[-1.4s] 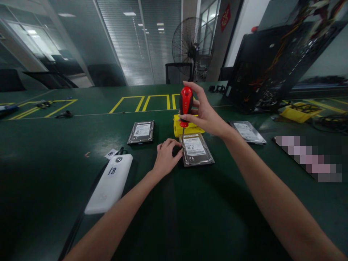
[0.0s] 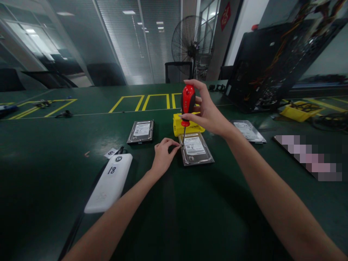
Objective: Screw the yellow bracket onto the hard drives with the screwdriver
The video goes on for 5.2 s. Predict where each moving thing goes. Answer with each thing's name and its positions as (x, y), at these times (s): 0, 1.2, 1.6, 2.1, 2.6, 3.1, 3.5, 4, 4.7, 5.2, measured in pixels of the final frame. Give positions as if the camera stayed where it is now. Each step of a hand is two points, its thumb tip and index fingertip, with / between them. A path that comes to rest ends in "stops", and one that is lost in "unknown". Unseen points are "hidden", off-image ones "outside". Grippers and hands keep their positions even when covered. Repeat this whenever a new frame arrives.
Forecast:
left hand: (152, 148)/(153, 147) (152, 150)/(156, 149) (153, 151)/(157, 151) (156, 152)/(156, 148) (154, 151)/(152, 149) (157, 151)/(153, 152) (157, 152)/(154, 153) (156, 152)/(153, 154) (154, 151)/(154, 148) (155, 151)/(154, 148)

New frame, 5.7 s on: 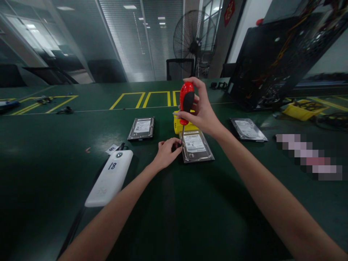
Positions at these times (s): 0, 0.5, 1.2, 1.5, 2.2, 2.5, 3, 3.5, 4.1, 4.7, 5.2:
right hand: (152, 116)/(158, 82) (153, 107)/(156, 80) (155, 108)/(161, 77) (163, 98)/(157, 77) (155, 105)/(159, 89) (156, 100)/(158, 88) (151, 93)/(153, 80) (153, 91)/(151, 88) (157, 84)/(147, 87) (155, 89)/(150, 81) (156, 87)/(154, 87)

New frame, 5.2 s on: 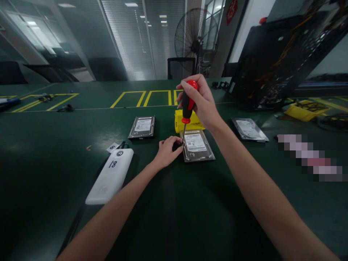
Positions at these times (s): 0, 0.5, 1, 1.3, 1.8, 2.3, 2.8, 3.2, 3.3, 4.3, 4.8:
right hand: (159, 86)/(157, 85) (163, 81)/(149, 86) (159, 86)/(154, 86) (163, 82)/(152, 83) (160, 88)/(155, 85) (161, 83)/(148, 82) (159, 86)/(149, 84) (157, 87)/(150, 84) (157, 87)/(150, 84) (159, 87)/(154, 84) (162, 85)/(157, 87)

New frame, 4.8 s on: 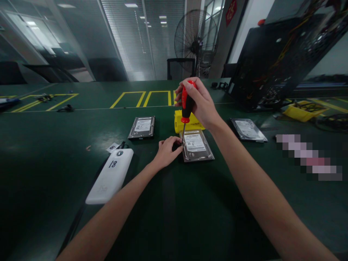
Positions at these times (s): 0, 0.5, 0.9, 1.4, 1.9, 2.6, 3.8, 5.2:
right hand: (161, 85)/(156, 87) (158, 88)/(156, 84) (163, 84)/(154, 85) (156, 91)/(153, 87) (159, 87)/(153, 89) (163, 83)/(148, 86) (165, 82)/(151, 87) (157, 88)/(156, 87)

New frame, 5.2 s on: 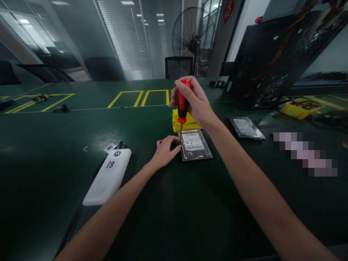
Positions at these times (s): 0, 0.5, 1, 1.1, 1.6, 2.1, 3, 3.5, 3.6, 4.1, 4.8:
right hand: (154, 86)/(152, 86) (153, 86)/(153, 85) (159, 82)/(151, 86) (156, 85)/(153, 87) (165, 79)/(150, 85) (157, 85)/(157, 88) (163, 80)/(154, 86) (153, 88)/(154, 87) (155, 86)/(152, 85) (157, 83)/(152, 87) (163, 78)/(147, 85)

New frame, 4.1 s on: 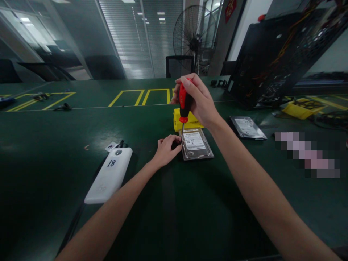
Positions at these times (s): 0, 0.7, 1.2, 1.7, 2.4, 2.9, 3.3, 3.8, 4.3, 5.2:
right hand: (160, 81)/(154, 86) (165, 76)/(149, 83) (157, 83)/(157, 87) (162, 80)/(152, 82) (160, 83)/(155, 86) (156, 85)/(155, 85) (161, 80)/(149, 86) (156, 85)/(155, 87) (159, 82)/(153, 86) (158, 85)/(157, 88)

